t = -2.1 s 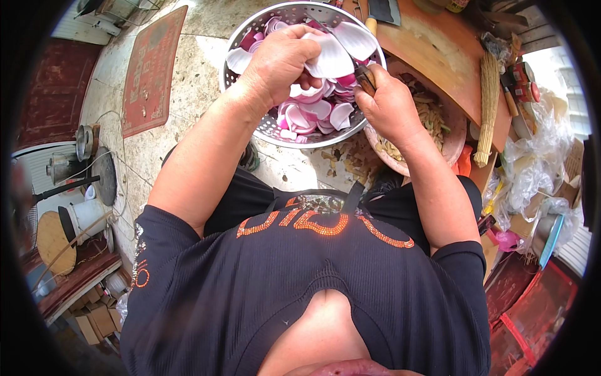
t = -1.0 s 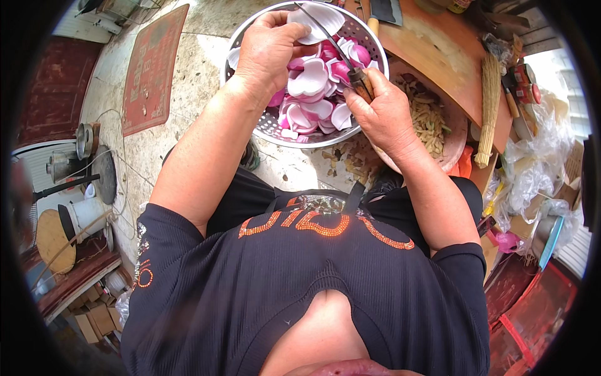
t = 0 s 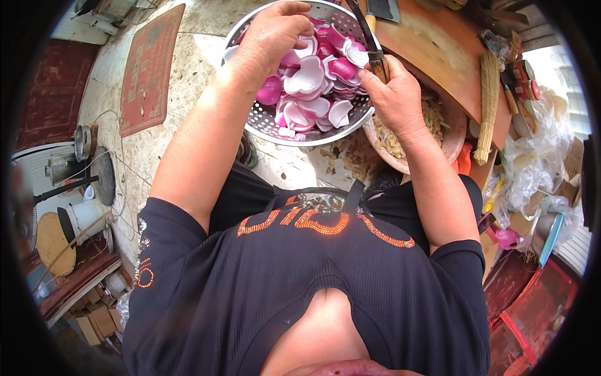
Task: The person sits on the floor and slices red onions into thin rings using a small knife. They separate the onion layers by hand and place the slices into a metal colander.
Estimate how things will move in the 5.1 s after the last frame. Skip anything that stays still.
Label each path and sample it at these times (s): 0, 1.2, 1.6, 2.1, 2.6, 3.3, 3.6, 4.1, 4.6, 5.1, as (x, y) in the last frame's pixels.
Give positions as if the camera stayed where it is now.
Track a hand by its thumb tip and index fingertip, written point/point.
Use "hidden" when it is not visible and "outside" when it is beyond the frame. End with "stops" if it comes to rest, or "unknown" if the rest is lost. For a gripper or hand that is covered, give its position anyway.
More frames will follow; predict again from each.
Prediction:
small knife with wooden handle: (370, 43) (372, 44) (353, 51) (346, 52) (345, 52) (342, 54) (341, 54) (340, 55) (351, 65) (340, 55)
pale red onion layer: hidden (316, 33) (316, 17) (319, 17) (319, 18) (320, 18) (320, 19) (321, 22) (329, 54) (316, 28)
left hand: (311, 25)/(308, 11) (303, 34)/(307, 24) (302, 23)/(303, 15) (300, 18)/(304, 17) (302, 20)/(307, 16) (311, 22)/(310, 18) (310, 22)/(310, 18) (307, 26)/(307, 23) (323, 54)/(327, 42) (311, 31)/(306, 23)
right hand: (359, 73)/(367, 66) (356, 68)/(359, 63) (348, 80)/(358, 72) (346, 84)/(358, 77) (346, 86)/(357, 80) (345, 88)/(356, 82) (345, 89)/(356, 83) (341, 90)/(349, 79) (346, 87)/(353, 82) (338, 90)/(345, 76)

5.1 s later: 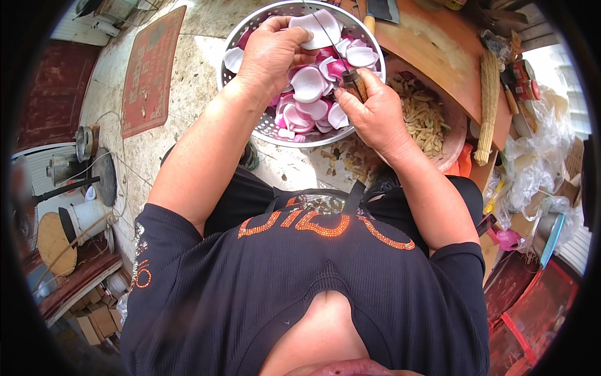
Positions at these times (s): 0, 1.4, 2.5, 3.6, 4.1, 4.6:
small knife with wooden handle: (339, 56) (339, 58) (378, 44) (358, 50) (344, 57) (344, 57)
pale red onion layer: (316, 30) (319, 29) (305, 46) (304, 45) hidden hidden
large cupped onion layer: hidden hidden hidden (281, 28) (324, 30) (324, 30)
left hand: (310, 32)/(305, 25) (314, 33)/(309, 27) (298, 34)/(292, 19) (273, 19)/(270, 19) (311, 28)/(312, 26) (303, 24)/(304, 25)
right hand: (337, 92)/(344, 78) (334, 95)/(339, 76) (360, 72)/(362, 71) (348, 84)/(354, 75) (347, 90)/(353, 81) (347, 92)/(353, 81)

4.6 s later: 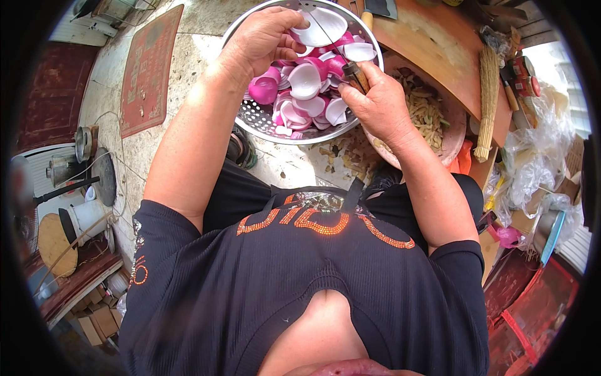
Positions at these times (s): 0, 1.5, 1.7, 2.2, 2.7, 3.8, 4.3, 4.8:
small knife with wooden handle: (341, 53) (337, 55) (336, 55) (336, 58) (338, 60) (338, 62) stops
large cupped onion layer: (320, 26) (323, 28) (325, 29) (332, 35) (336, 38) (337, 45) stops
left hand: (298, 21)/(300, 21) (302, 24)/(303, 21) (304, 25)/(304, 23) (315, 30)/(313, 29) (318, 36)/(316, 32) (320, 42)/(319, 39) stops
right hand: (344, 87)/(349, 77) (342, 89)/(346, 75) (340, 91)/(345, 76) (339, 94)/(343, 79) (337, 94)/(341, 79) (336, 94)/(341, 83) stops

